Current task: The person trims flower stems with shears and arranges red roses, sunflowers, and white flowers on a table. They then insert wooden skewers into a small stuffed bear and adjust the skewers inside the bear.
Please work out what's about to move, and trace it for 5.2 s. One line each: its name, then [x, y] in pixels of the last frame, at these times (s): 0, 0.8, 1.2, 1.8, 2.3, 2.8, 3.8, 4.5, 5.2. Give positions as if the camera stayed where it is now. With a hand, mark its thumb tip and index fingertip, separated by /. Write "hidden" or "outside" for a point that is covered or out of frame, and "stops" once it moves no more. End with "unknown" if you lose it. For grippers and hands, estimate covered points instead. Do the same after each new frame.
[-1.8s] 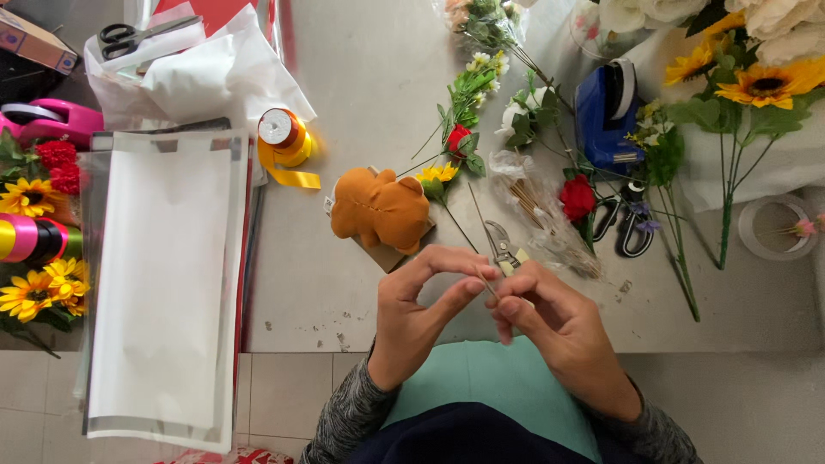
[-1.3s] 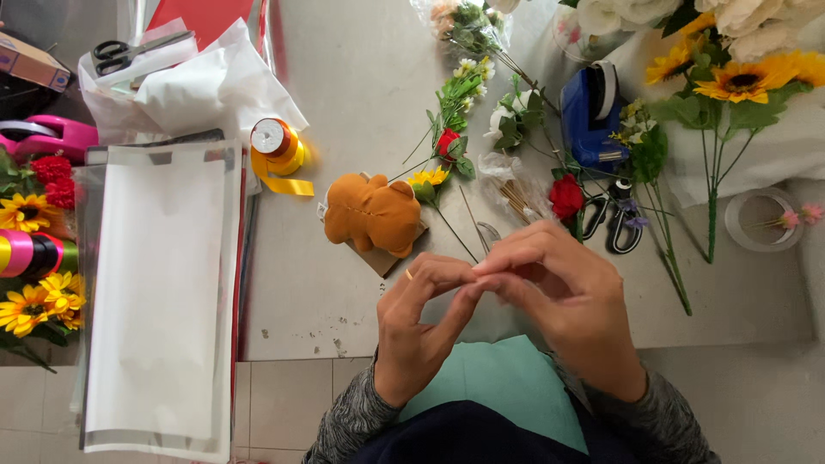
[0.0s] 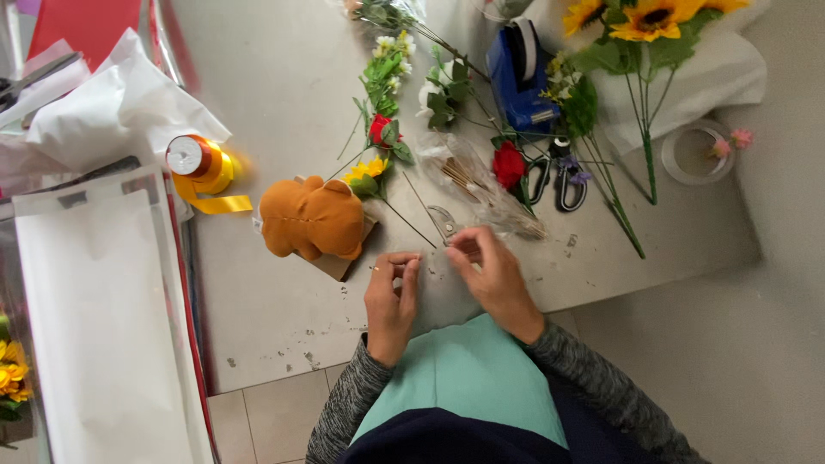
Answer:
cream-handled pruning shears: [445, 227] [453, 241] [476, 239] [456, 253] [456, 247] [456, 245] [452, 244] [398, 270] [398, 270]
thin wooden skewer: hidden [410, 257] [419, 256] [428, 236] [440, 244] [431, 287] [400, 288] [410, 265] [418, 245]
left hand: [410, 261]/[414, 260] [444, 262]/[434, 245] [451, 259]/[447, 244] [426, 231]/[431, 223] [439, 233]/[439, 229] [439, 237]/[439, 224] [395, 258]/[397, 217] [412, 278]/[423, 265] [305, 229]/[264, 231]
right hand: [446, 252]/[451, 248] [481, 257]/[464, 251] [460, 247]/[444, 240] [444, 271]/[446, 251] [442, 257]/[448, 245] [452, 257]/[449, 265] [453, 260]/[464, 225] [437, 253]/[424, 267] [427, 253]/[421, 241]

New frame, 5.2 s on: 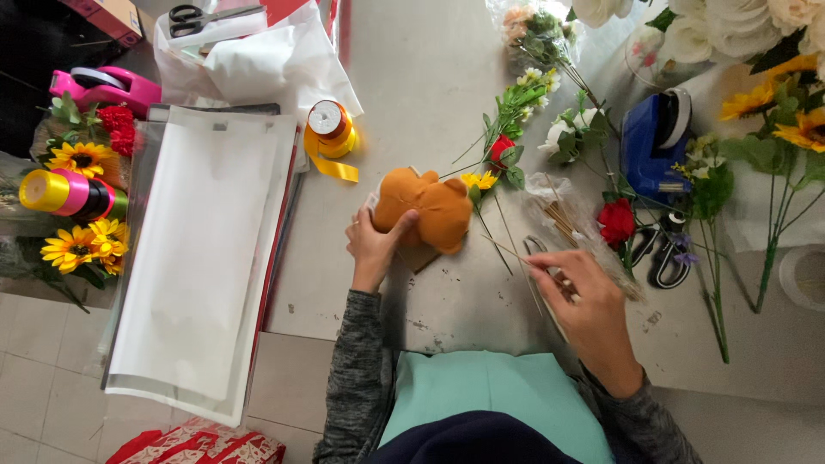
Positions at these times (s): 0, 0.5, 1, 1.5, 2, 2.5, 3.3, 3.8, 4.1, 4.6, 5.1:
orange stuffed bear: [421, 209] [453, 228] [464, 236] [473, 243] [509, 261] [516, 268] [536, 288] [526, 283] [525, 286] [530, 294] [531, 301]
thin wooden skewer: [526, 263] [528, 244] [538, 256] [570, 270] [562, 282] [561, 291] [573, 318] [569, 309] [562, 310] [566, 316] [563, 325]
left hand: [417, 212]/[372, 202] [443, 247]/[395, 218] [454, 259]/[404, 218] [473, 274]/[416, 231] [489, 278]/[445, 235] [489, 288]/[479, 246] [513, 325]/[507, 283] [504, 293]/[481, 263] [495, 289]/[486, 274] [491, 286]/[491, 276] [503, 304]/[500, 291]
right hand: [532, 273]/[530, 260] [549, 256]/[541, 238] [560, 266]/[551, 251] [563, 272]/[552, 261] [571, 295]/[568, 278] [567, 300]/[569, 292] [575, 315]/[578, 314] [572, 317]/[580, 310] [568, 322]/[573, 313] [575, 324]/[579, 321] [565, 324]/[569, 323]

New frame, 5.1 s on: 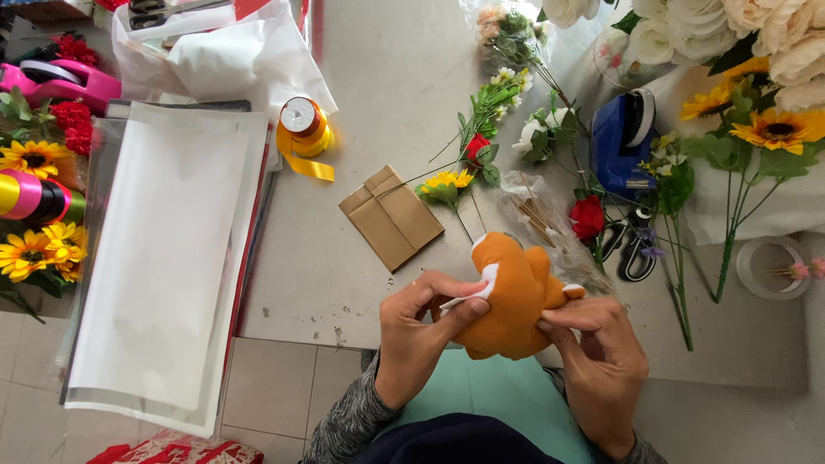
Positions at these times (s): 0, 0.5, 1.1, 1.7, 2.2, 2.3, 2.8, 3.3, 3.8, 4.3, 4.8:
orange stuffed bear: [511, 298] [507, 293] [504, 292] [501, 290] [503, 286] [504, 285] [484, 267] [470, 242] [454, 249] [457, 249] [460, 243]
thin wooden skewer: [541, 321] [538, 320] hidden hidden hidden hidden [518, 296] [512, 273] [493, 267] [454, 242] [424, 207]
left hand: [483, 302]/[480, 289] [482, 304]/[476, 291] [480, 300]/[467, 303] [481, 301]/[461, 307] [488, 295]/[479, 294] [489, 296]/[480, 288] [416, 237]/[424, 239] [478, 265]/[452, 222] [459, 261]/[444, 243] [446, 261]/[440, 229] [444, 249]/[447, 217]
right hand: [543, 320]/[547, 319] [541, 323]/[546, 317] [536, 326]/[539, 320] [530, 323]/[534, 325] [532, 319]/[535, 321] [532, 318]/[536, 320] [533, 312]/[538, 303] [522, 299]/[525, 289] [534, 312]/[535, 301] [507, 288]/[507, 280] [491, 277]/[548, 225]

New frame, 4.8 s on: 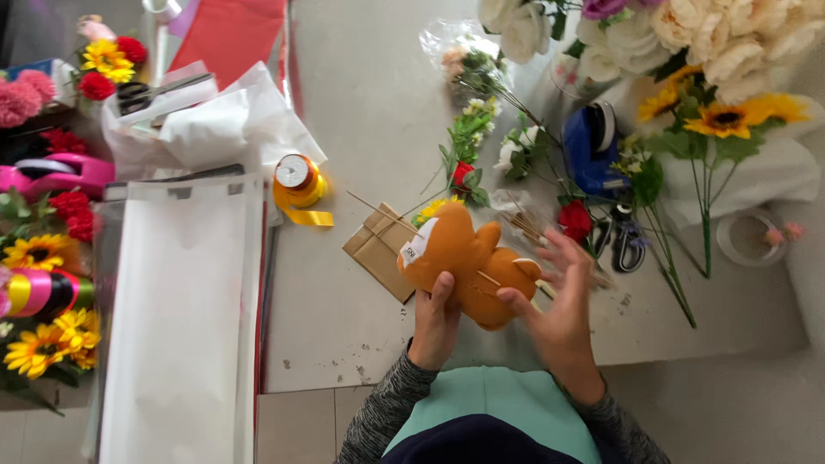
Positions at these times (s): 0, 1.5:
orange stuffed bear: [464, 266] [401, 295]
thin wooden skewer: [425, 238] [355, 286]
left hand: [451, 274]/[447, 244] [351, 281]/[361, 261]
right hand: [499, 292]/[541, 237] [531, 235]/[539, 230]

